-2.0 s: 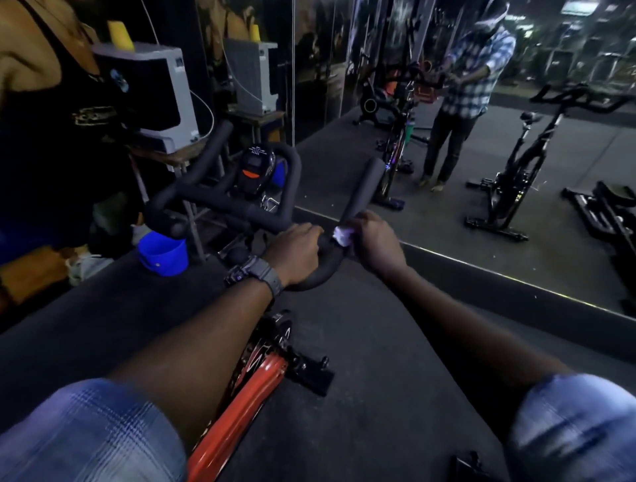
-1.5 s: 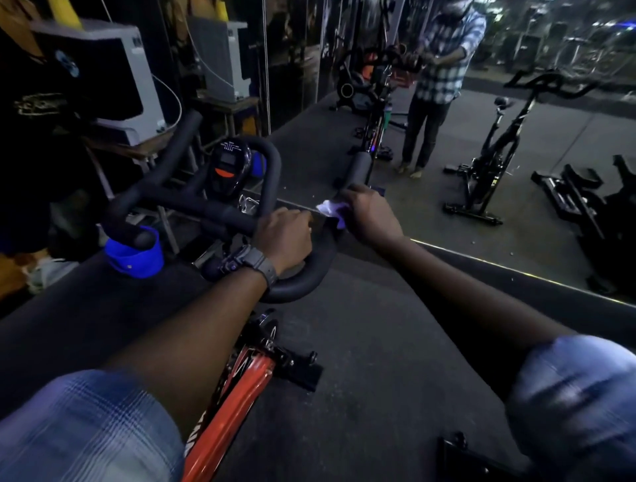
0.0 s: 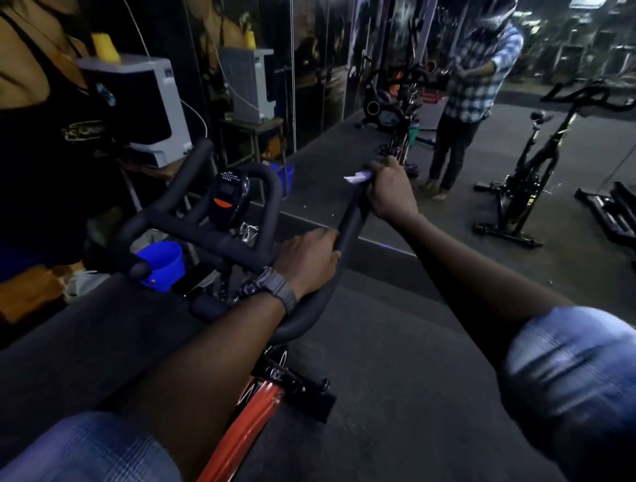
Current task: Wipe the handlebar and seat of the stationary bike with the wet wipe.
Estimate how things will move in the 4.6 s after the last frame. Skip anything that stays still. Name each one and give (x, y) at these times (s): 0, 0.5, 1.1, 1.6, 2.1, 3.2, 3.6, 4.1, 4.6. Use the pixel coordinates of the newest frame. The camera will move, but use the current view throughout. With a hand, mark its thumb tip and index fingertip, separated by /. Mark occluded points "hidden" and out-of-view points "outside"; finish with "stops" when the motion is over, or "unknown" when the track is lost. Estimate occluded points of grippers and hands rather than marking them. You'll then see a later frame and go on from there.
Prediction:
white wet wipe: (359, 178) (349, 268) (328, 311) (273, 359) hidden (303, 301) (292, 276) (279, 256) (267, 238)
crumpled white wipe piece: hidden hidden hidden hidden hidden (277, 313) (282, 443) stops
left hand: (338, 250)/(333, 239) (338, 245)/(338, 233) (324, 266)/(332, 251) (296, 299)/(305, 285) (186, 289)/(187, 299) (216, 306)/(220, 299) (233, 294)/(222, 304) (247, 293)/(239, 291) (243, 277)/(242, 252)
right hand: (370, 183)/(364, 181) (344, 260)/(339, 257) (324, 305)/(320, 298) (274, 357)/(267, 343) (161, 321)/(152, 326) (302, 305)/(308, 304) (280, 292)/(292, 281) (279, 273)/(263, 274) (261, 242)/(264, 238)

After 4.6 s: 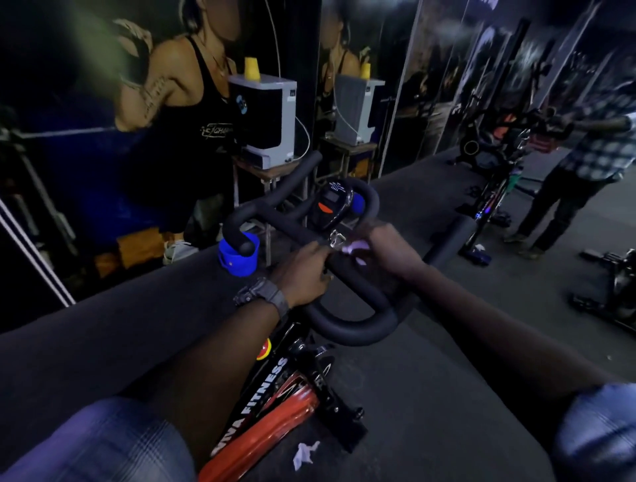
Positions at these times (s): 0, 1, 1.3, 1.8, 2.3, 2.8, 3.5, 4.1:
white wet wipe: (357, 247) (351, 235) (365, 213) (358, 232) (360, 232) (380, 257) outside outside
left hand: (329, 276)/(333, 254) (334, 251)/(335, 244) (335, 254)/(336, 243) (334, 263)/(333, 250) (339, 253)/(334, 245) (341, 255)/(342, 259) (317, 463)/(318, 476) (322, 457)/(324, 466)
right hand: (351, 250)/(353, 247) (347, 237)/(345, 232) (360, 212)/(363, 214) (351, 237)/(352, 232) (357, 235)/(358, 236) (380, 265)/(366, 266) outside outside

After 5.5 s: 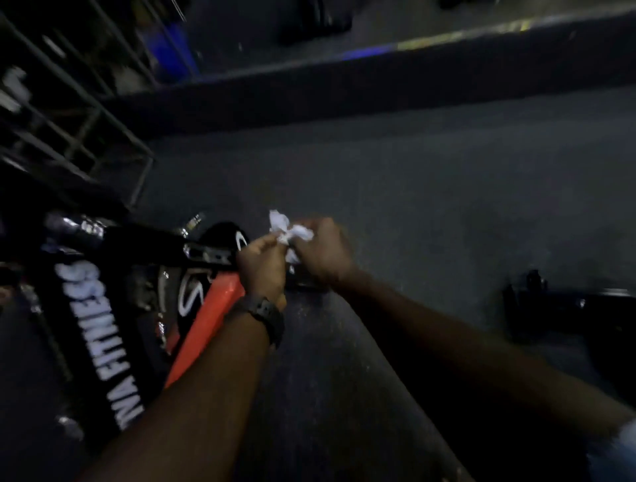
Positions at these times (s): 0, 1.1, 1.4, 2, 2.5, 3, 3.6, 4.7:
white wet wipe: (300, 234) hidden hidden hidden outside outside outside hidden

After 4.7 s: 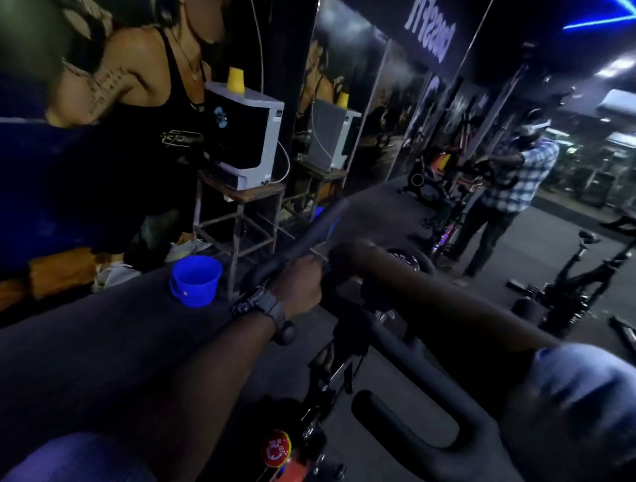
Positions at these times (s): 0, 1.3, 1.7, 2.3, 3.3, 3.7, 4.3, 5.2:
white wet wipe: hidden (318, 293) (312, 319) (302, 362) (385, 271) (379, 273) (291, 281) (277, 289)
left hand: (312, 277)/(317, 275) (348, 238)/(340, 268) (349, 250)/(338, 271) (345, 271)/(328, 287) (346, 286)/(327, 287) (341, 288)/(328, 289) (276, 285)/(282, 277) (235, 266)/(240, 256)
right hand: (333, 270)/(336, 267) (327, 288)/(330, 276) (342, 322)/(365, 319) (325, 357)/(332, 351) (388, 267)/(391, 258) (386, 274)/(391, 268) (295, 277)/(295, 273) (267, 275)/(268, 267)

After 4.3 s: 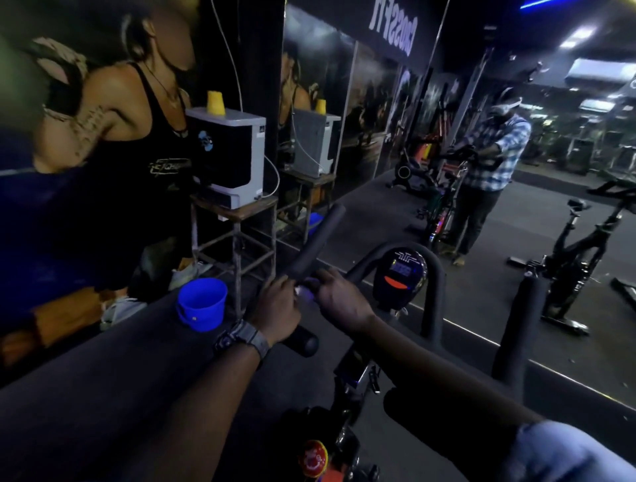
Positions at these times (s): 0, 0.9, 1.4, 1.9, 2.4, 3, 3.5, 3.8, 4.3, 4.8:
white wet wipe: (304, 293) (291, 302) (295, 322) (301, 349) (282, 289) (309, 264) (337, 219) (319, 236) (284, 269) (355, 366)
left hand: (290, 299)/(294, 290) (248, 286)/(251, 276) (254, 284)/(259, 286) (260, 297)/(270, 291) (269, 282)/(273, 274) (299, 266)/(299, 261) (296, 266)/(298, 264) (293, 272)/(299, 269) (278, 291)/(286, 274) (352, 360)/(339, 349)
right hand: (307, 288)/(306, 284) (279, 290)/(278, 282) (276, 312)/(265, 307) (302, 338)/(280, 336) (287, 275)/(285, 273) (308, 240)/(308, 237) (336, 212)/(344, 217) (305, 263)/(311, 264) (298, 278)/(288, 268) (347, 346)/(339, 342)

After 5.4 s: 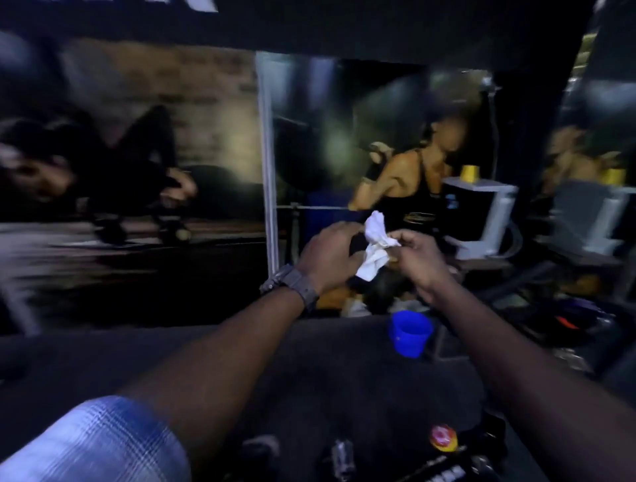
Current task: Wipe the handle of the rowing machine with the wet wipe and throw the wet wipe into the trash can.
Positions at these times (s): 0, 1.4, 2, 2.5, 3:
white wet wipe: (376, 245) outside outside outside outside
left hand: (364, 254)/(364, 231) outside outside outside outside
right hand: (383, 252)/(379, 246) outside outside outside outside

